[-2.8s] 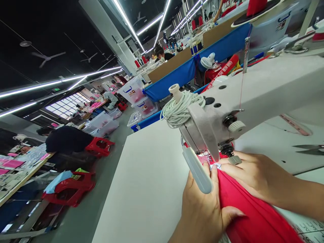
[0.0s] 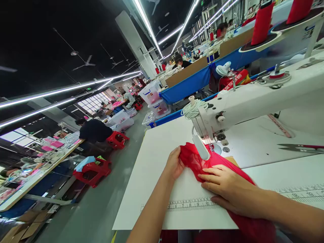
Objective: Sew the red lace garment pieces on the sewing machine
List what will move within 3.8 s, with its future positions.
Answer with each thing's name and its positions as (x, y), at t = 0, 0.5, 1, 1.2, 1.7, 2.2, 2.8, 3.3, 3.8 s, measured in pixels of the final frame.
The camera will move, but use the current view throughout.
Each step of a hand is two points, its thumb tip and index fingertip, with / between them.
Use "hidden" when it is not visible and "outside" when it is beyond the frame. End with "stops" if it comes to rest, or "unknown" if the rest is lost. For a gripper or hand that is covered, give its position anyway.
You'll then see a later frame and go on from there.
red lace garment piece: (193, 159) (195, 163) (202, 171) (203, 168) (201, 169) (203, 168) (199, 168) (198, 168) (193, 159)
red lace garment piece: (246, 213) (249, 217) (241, 210) (241, 207) stops
left hand: (184, 143)/(186, 150) (190, 150)/(191, 154) (198, 153)/(201, 160) (196, 156)/(199, 160) (195, 159)/(196, 161) (196, 158)/(198, 158) (198, 164)/(194, 161) (197, 165)/(196, 166) (193, 155)/(191, 155)
right hand: (214, 195)/(202, 190) (215, 194)/(204, 192) (209, 166)/(214, 172) (213, 162)/(216, 169) (210, 165)/(214, 168) (214, 160)/(224, 169) (211, 165)/(218, 173) (209, 164)/(213, 172) (209, 172)/(203, 175)

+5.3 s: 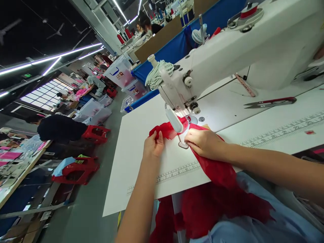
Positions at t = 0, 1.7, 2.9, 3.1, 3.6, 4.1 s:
red lace garment piece: (166, 130) (179, 125) (159, 115) (189, 118) stops
red lace garment piece: (215, 165) (214, 163) (213, 162) (211, 155) (216, 157) (209, 154)
left hand: (148, 126)/(152, 126) (176, 126)/(170, 128) (166, 127)/(163, 122) (169, 138)/(170, 137) (211, 155)/(204, 156) (189, 165)/(189, 148)
right hand: (191, 142)/(189, 146) (198, 147)/(191, 151) (192, 146)/(192, 155) (209, 126)/(205, 131) (219, 141)/(224, 143) (209, 132)/(210, 133)

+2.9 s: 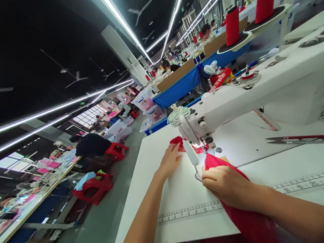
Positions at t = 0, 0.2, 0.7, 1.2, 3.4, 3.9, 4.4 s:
red lace garment piece: (177, 144) (206, 149) stops
red lace garment piece: (238, 206) (233, 196) (241, 199) (231, 195) (237, 192) (238, 199) (234, 196)
left hand: (183, 155)/(180, 149) (187, 167)/(188, 167) (235, 196)/(226, 195) (209, 204)/(208, 183) (216, 194)/(211, 193) (227, 180)/(222, 186) (220, 186)/(219, 190)
right hand: (211, 180)/(212, 192) (227, 162)/(224, 166) (242, 178)/(250, 182) (228, 169)/(230, 169) (242, 179)/(242, 172) (238, 176)/(236, 169) (238, 176)/(234, 172)

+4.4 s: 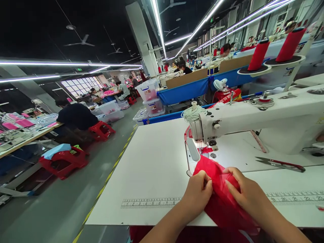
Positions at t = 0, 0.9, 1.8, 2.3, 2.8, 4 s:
red lace garment piece: (220, 194) (215, 192) (217, 183) (213, 180) stops
left hand: (210, 184)/(209, 187) (205, 181)/(207, 175) (202, 165)/(205, 166) (204, 174)/(202, 161) (203, 171)/(204, 158) (206, 168)/(205, 157)
right hand: (228, 179)/(224, 176) (221, 178)/(213, 183) (221, 174)/(206, 167) (219, 173)/(205, 160) (220, 170)/(205, 160) (217, 166)/(204, 159)

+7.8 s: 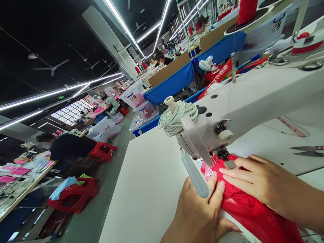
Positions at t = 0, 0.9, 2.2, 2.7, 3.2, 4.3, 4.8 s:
red lace garment piece: (246, 206) (244, 207) (241, 204) (247, 202) (238, 199) hidden (245, 173)
left hand: (250, 234)/(221, 183) (246, 229)/(218, 177) (235, 212)/(215, 172) (231, 212)/(230, 216) (216, 201)/(225, 210) unknown
right hand: (240, 178)/(226, 181) (238, 181)/(225, 186) (236, 176)/(221, 177) (249, 186)/(231, 190) (259, 195)/(248, 200) unknown

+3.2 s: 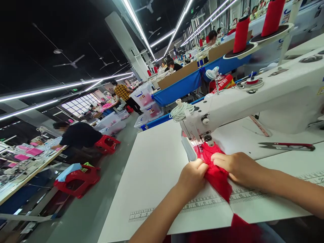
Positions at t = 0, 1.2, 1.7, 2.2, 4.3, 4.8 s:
red lace garment piece: (215, 170) hidden (221, 154) (217, 169) (217, 170) (215, 168)

